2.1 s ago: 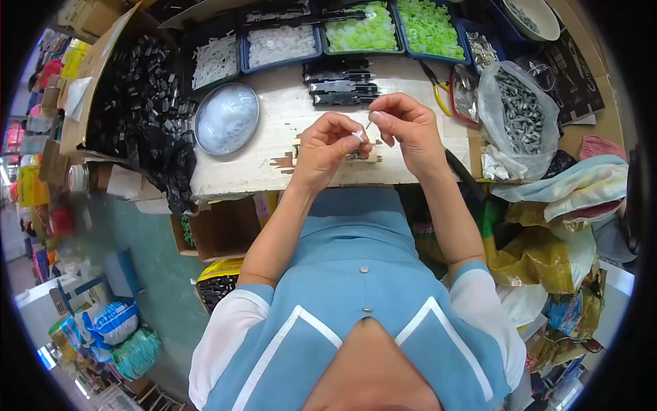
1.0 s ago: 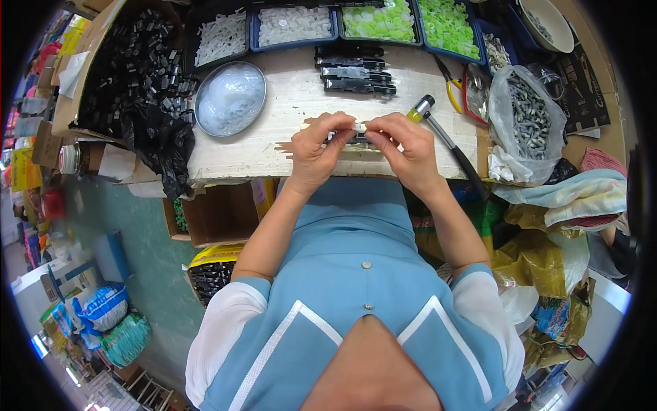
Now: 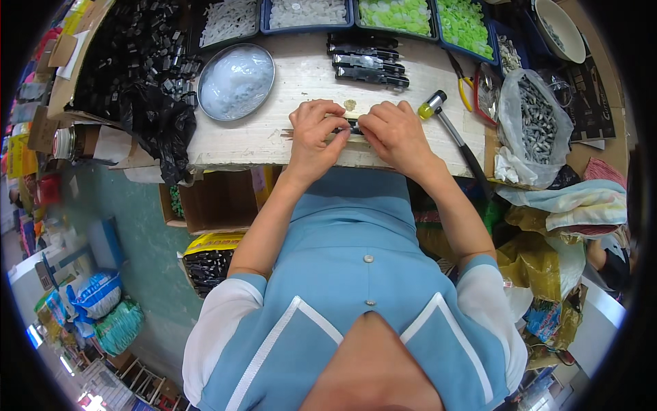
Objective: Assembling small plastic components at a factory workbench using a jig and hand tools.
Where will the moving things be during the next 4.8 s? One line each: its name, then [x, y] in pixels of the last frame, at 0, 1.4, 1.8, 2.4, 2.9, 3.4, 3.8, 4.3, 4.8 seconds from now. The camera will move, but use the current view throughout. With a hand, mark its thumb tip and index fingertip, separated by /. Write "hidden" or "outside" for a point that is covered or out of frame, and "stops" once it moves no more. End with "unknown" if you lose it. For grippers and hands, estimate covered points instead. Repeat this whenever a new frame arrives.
grey plastic cylinder: hidden hidden hidden hidden hidden [517, 97] [454, 96] [361, 104] [356, 115]
small white plastic rod: hidden hidden hidden [233, 9] [228, 28] [263, 64] [273, 79] [333, 103] [338, 112]
left hand: [345, 133]/[345, 127] [313, 77]/[311, 72] [244, 20]/[247, 14] [235, 18]/[235, 10] [228, 36]/[225, 28] [265, 70]/[267, 68] [266, 81]/[265, 76] [321, 98]/[323, 93] [330, 102]/[331, 101]
right hand: [367, 131]/[367, 128] [523, 129]/[527, 124] [529, 129]/[531, 122] [532, 132]/[534, 129] [545, 124]/[546, 122] [516, 105]/[518, 94] [454, 103]/[455, 89] [373, 114]/[376, 99] [373, 124]/[374, 117]

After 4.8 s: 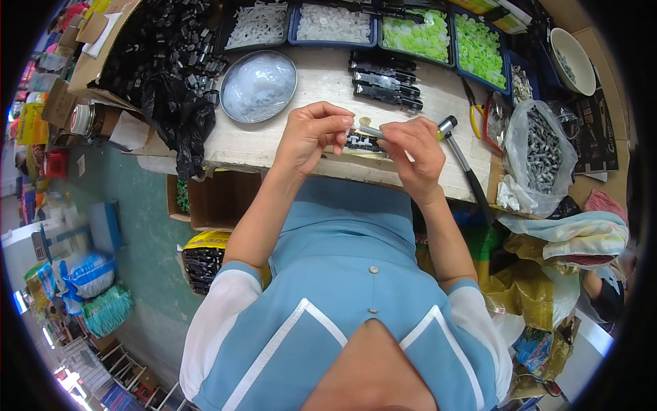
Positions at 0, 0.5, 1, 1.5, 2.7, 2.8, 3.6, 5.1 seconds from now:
long black plastic cover: hidden hidden hidden hidden hidden hidden [456, 6] [373, 138]
grey plastic cylinder: [371, 132] [401, 142] [393, 145] [387, 148] [381, 153] [381, 153] [381, 153] hidden
small white plastic rod: [354, 127] [387, 139] [376, 141] [373, 144] hidden hidden hidden hidden
left hand: [348, 117]/[348, 116] [357, 138]/[358, 120] [364, 147]/[366, 133] [363, 149]/[363, 147] [356, 157]/[359, 153] [356, 156]/[359, 152] [357, 159]/[356, 155] [342, 146]/[363, 136]
right hand: [386, 142]/[388, 135] [412, 149]/[414, 140] [404, 151]/[404, 145] [399, 153]/[399, 151] outside outside [478, 20]/[472, 20] [438, 141]/[447, 125]

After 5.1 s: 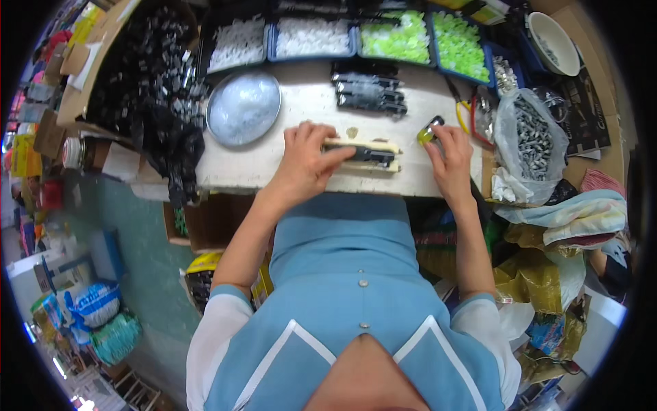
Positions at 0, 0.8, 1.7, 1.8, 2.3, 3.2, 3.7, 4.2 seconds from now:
yellow-faced mallet with black grip: [453, 162] [433, 178] [422, 186] [428, 179] [408, 176] [389, 156] [451, 163] [462, 163]
long black plastic housing: [361, 157] [361, 157] [361, 157] [361, 157] [361, 157] [361, 157] [362, 160] [370, 113]
long black plastic cover: [361, 153] [357, 155] [357, 155] [357, 155] [357, 155] [357, 155] [364, 156] [370, 110]
left hand: [332, 166]/[351, 154] [321, 164]/[352, 158] [323, 169]/[356, 161] [323, 168]/[355, 161] [326, 164]/[347, 134] [357, 194]/[367, 175] [338, 164]/[352, 152] [361, 101]/[367, 93]
right hand: [426, 150]/[433, 133] [421, 170]/[420, 157] [407, 181]/[408, 169] [408, 183]/[409, 171] [387, 177]/[391, 171] [358, 148]/[355, 139] [438, 150]/[440, 141] [447, 145]/[451, 135]

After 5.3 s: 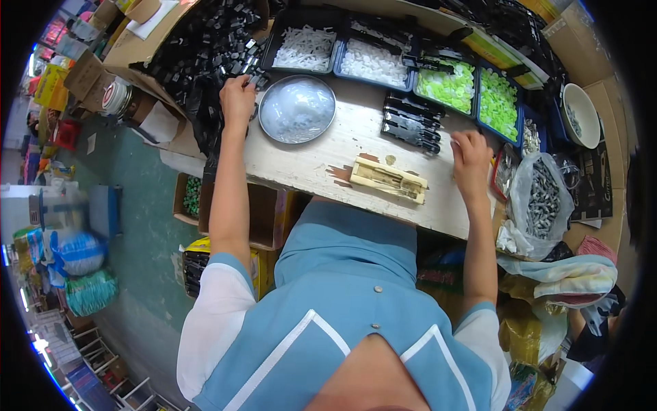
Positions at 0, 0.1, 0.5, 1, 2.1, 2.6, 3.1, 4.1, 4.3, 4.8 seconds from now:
long black plastic housing: [431, 66] [431, 66] [430, 60] [406, 177] [393, 192] [388, 170] [411, 183] stops
small shiny black block: hidden hidden hidden [230, 65] [322, 129] [353, 153] [367, 171] stops
left hand: [253, 84]/[249, 76] [260, 85]/[256, 77] [266, 86]/[263, 79] [233, 65]/[235, 62] [316, 126]/[319, 121] [350, 151]/[348, 149] [367, 169]/[364, 168] [380, 92]/[374, 85] [389, 70]/[386, 60] [384, 63]/[386, 58]
right hand: [456, 143]/[455, 135] [449, 119]/[446, 110] [424, 64]/[417, 49] [417, 184]/[407, 166] [369, 192]/[365, 172] [408, 183]/[408, 173] [409, 193]/[410, 184] [505, 168]/[507, 162] stops

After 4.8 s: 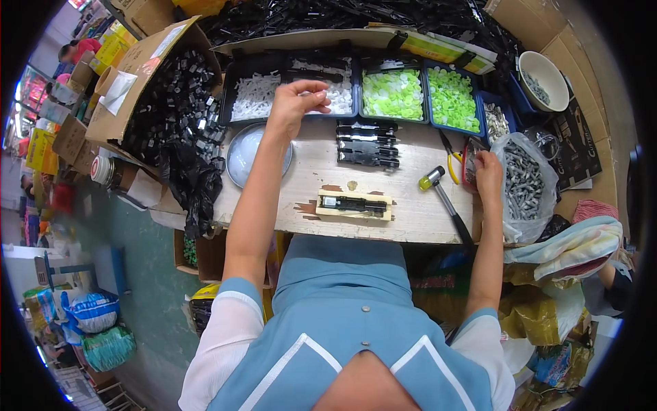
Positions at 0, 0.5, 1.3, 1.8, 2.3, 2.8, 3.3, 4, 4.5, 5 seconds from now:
small white plastic gear: [327, 94] [359, 182] [360, 194] [354, 196] [352, 190] hidden hidden hidden hidden hidden
thin metal pin: hidden [412, 174] [362, 189] [357, 192] [354, 190] hidden hidden hidden hidden hidden
pale green plastic gear: hidden hidden hidden hidden hidden hidden hidden hidden [373, 151] [364, 199]
thin metal pin: hidden hidden hidden hidden hidden hidden hidden hidden [409, 178] [368, 194]
left hand: [325, 95]/[328, 89] [350, 179]/[352, 172] [352, 197]/[356, 185] [352, 203]/[355, 187] [348, 197]/[349, 186] [337, 197]/[340, 188] [367, 153]/[362, 145] [380, 101]/[382, 95] [373, 152]/[374, 148] [359, 203]/[365, 194]
right hand: [480, 161]/[479, 158] [417, 169]/[415, 163] [367, 187]/[363, 181] [362, 190]/[362, 185] [361, 193]/[363, 192] [355, 200]/[350, 198] [406, 174]/[408, 172] [415, 176]/[416, 174] [412, 169]/[412, 165] [368, 181]/[369, 176]

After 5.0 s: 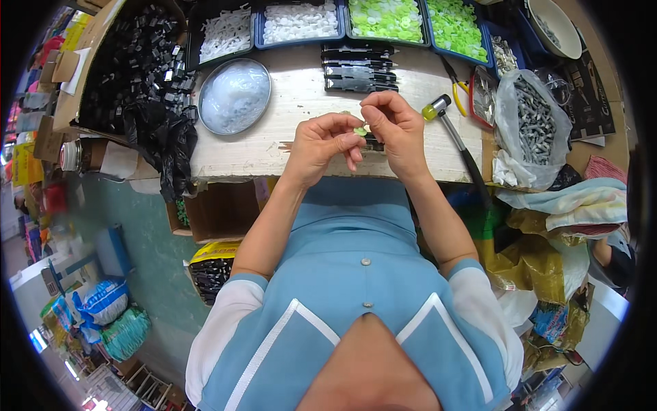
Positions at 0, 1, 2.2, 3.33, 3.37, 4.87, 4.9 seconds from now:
bright green plastic gear: hidden hidden hidden [409, 82] [402, 91] [359, 126] [359, 126]
thin metal pin: hidden hidden hidden [453, 98] [444, 101] [361, 124] [361, 124]
left hand: [355, 136]/[361, 125] [335, 134]/[332, 115] [422, 66]/[420, 53] [404, 85]/[410, 74] [398, 92]/[402, 82] [352, 131]/[355, 124] [353, 131]/[356, 124]
right hand: [364, 109]/[365, 104] [361, 136]/[360, 131] [482, 99]/[483, 97] [461, 100]/[458, 96] [451, 101]/[448, 98] [371, 132]/[369, 126] [370, 132]/[369, 126]

